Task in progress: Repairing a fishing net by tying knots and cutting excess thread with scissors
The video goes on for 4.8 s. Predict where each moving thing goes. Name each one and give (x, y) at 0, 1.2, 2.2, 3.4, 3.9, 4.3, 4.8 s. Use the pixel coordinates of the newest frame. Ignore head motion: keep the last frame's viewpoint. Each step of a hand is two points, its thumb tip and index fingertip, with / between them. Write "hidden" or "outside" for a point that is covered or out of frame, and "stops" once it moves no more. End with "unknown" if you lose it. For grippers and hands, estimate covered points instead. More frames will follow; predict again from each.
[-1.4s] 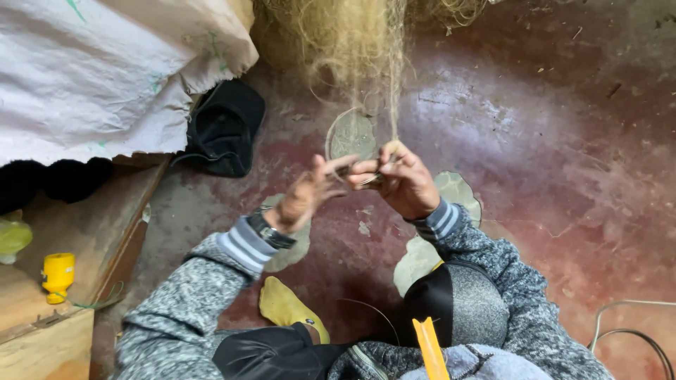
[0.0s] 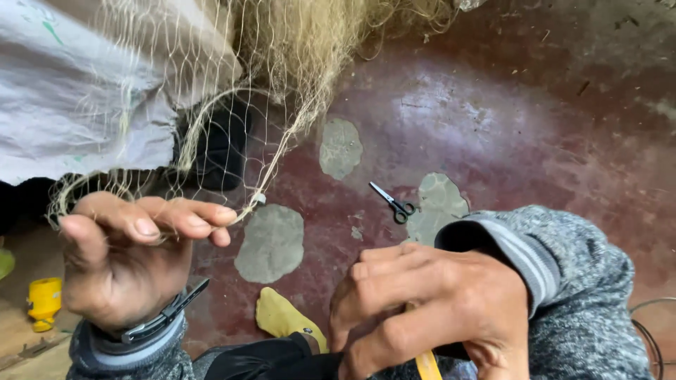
pale yellow fishing net: (248, 90) (252, 77) (306, 92) (333, 99) stops
left hand: (70, 222)/(145, 239) (98, 171)/(152, 177) (306, 172)/(312, 166) (305, 168)/(308, 173) (304, 173)/(308, 181) (302, 173)/(309, 182) (305, 179)/(314, 187)
right hand: outside/(349, 372) (338, 78)/(366, 35) (398, 127)/(364, 134) (366, 161)/(346, 159) (364, 187)/(354, 184) (395, 217)/(397, 202) (392, 217)/(385, 197)

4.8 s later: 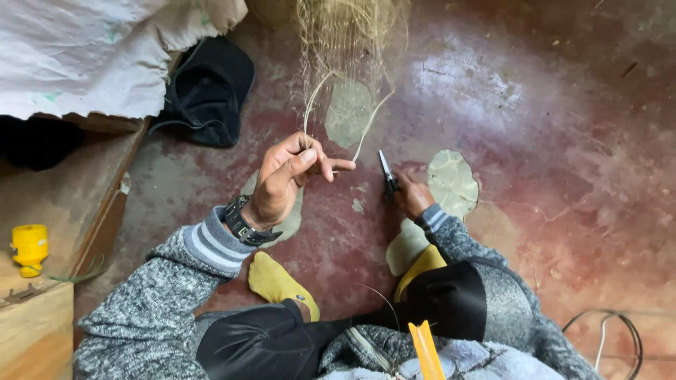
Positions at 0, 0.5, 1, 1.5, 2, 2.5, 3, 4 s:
black-handled scissors: (389, 177) (388, 188) (364, 201) (363, 192) (365, 194) (368, 171) (365, 167) (390, 160)
left hand: (311, 149)/(320, 159) (309, 153)/(319, 161) (317, 160)/(322, 167) (320, 162)/(326, 167) (319, 161)/(325, 168) (307, 159)/(319, 170) stops
right hand: (397, 194)/(393, 172) (393, 203)/(387, 182) (378, 231)/(358, 199) (373, 219)/(358, 186) (380, 225)/(360, 194) (374, 187)/(371, 161) (376, 185)/(370, 160) (393, 182)/(390, 156)

